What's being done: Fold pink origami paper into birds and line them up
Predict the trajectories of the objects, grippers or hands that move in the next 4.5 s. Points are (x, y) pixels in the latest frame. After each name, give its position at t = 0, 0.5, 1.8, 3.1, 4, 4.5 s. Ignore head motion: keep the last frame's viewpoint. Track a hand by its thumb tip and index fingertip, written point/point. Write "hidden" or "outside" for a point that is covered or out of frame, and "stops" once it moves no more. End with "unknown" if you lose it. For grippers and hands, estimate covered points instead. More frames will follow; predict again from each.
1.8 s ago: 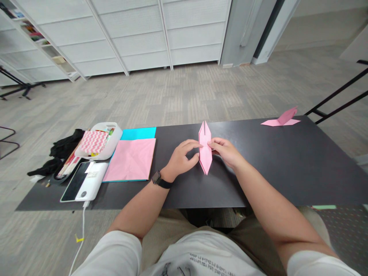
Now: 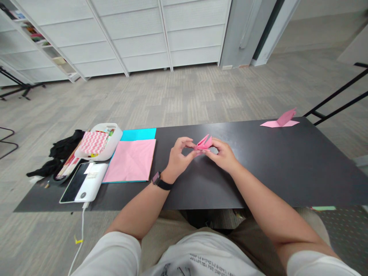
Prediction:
pink origami bird: (203, 144) (202, 152) (196, 152) (219, 132) (202, 156) (201, 146)
left hand: (199, 150)/(192, 141) (198, 150)/(198, 151) (194, 148)/(190, 155) (206, 159)/(202, 160) (195, 152)/(198, 147) (197, 150)/(198, 149)
right hand: (202, 150)/(203, 150) (204, 151)/(202, 151) (199, 158)/(202, 159) (220, 133)/(224, 140) (207, 150)/(201, 149) (207, 149)/(202, 147)

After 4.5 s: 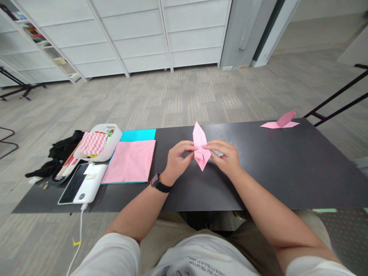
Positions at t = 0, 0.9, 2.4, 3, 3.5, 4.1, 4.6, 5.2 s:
pink origami bird: (201, 147) (200, 140) (199, 140) (201, 139) (202, 156) (197, 151) (198, 152) (200, 144)
left hand: (196, 151)/(197, 150) (199, 150)/(192, 139) (199, 151)/(196, 154) (199, 151)/(197, 151) (202, 159)/(206, 151) (200, 151)/(196, 152) (197, 147)/(194, 151) (195, 148)/(194, 148)
right hand: (206, 150)/(202, 149) (200, 152)/(202, 146) (201, 149)/(205, 152) (204, 146)/(205, 149) (203, 162)/(197, 164) (200, 150)/(201, 151) (200, 151)/(200, 148) (207, 146)/(206, 143)

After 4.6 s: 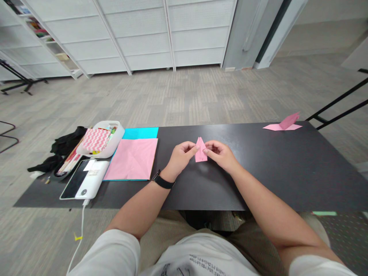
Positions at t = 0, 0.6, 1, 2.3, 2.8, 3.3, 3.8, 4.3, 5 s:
pink origami bird: (201, 151) (203, 144) (203, 151) (202, 154) (204, 152) (201, 158) (199, 162) stops
left hand: (201, 147)/(197, 151) (198, 147)/(197, 148) (198, 147)/(197, 148) (199, 156)/(199, 155) (200, 151)/(198, 153) (200, 149)/(199, 149) (203, 152)/(202, 150) stops
right hand: (203, 151)/(203, 148) (211, 146)/(210, 143) (204, 153)/(204, 149) (205, 156)/(207, 154) (204, 151)/(207, 152) (202, 156)/(205, 157) (214, 144)/(211, 141) (213, 146)/(207, 144) (212, 148)/(210, 149)

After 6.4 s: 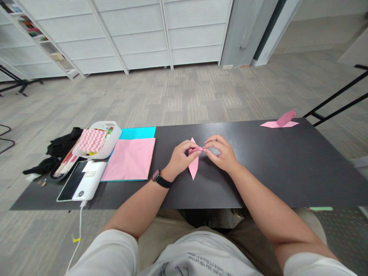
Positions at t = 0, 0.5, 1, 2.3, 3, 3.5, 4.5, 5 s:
pink origami bird: (194, 158) (196, 159) (198, 162) (200, 151) (199, 153) (199, 151) (198, 155) (201, 150)
left hand: (201, 151)/(199, 152) (201, 151)/(198, 152) (201, 152)/(198, 154) (200, 152)/(198, 146) (200, 152)/(200, 152) (199, 152)/(199, 153) (198, 150)/(193, 157) (199, 151)/(196, 147)
right hand: (205, 149)/(204, 150) (200, 155)/(199, 151) (200, 155)/(200, 157) (204, 150)/(203, 151) (203, 151)/(201, 151) (204, 150)/(202, 152) (201, 154)/(201, 156) (206, 149)/(205, 151)

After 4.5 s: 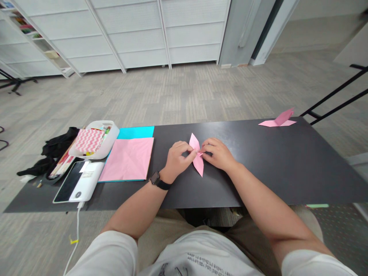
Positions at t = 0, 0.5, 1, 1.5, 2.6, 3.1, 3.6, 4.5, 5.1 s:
pink origami bird: (197, 154) (200, 149) (200, 154) (200, 154) (201, 154) (258, 141) (295, 135) (282, 129) (282, 129)
left hand: (197, 150)/(192, 156) (198, 151)/(195, 146) (196, 153)/(194, 152) (197, 157)/(195, 155) (198, 156)/(198, 152) (191, 144)/(192, 143) (189, 143)/(190, 145) (191, 145)/(191, 147) (191, 145)/(191, 148)
right hand: (200, 153)/(200, 155) (205, 148)/(204, 150) (203, 151)/(202, 152) (202, 155)/(202, 153) (204, 154)/(204, 153) (263, 142)/(264, 143) (298, 139)/(297, 139) (286, 136)/(286, 135) (286, 135)/(285, 133)

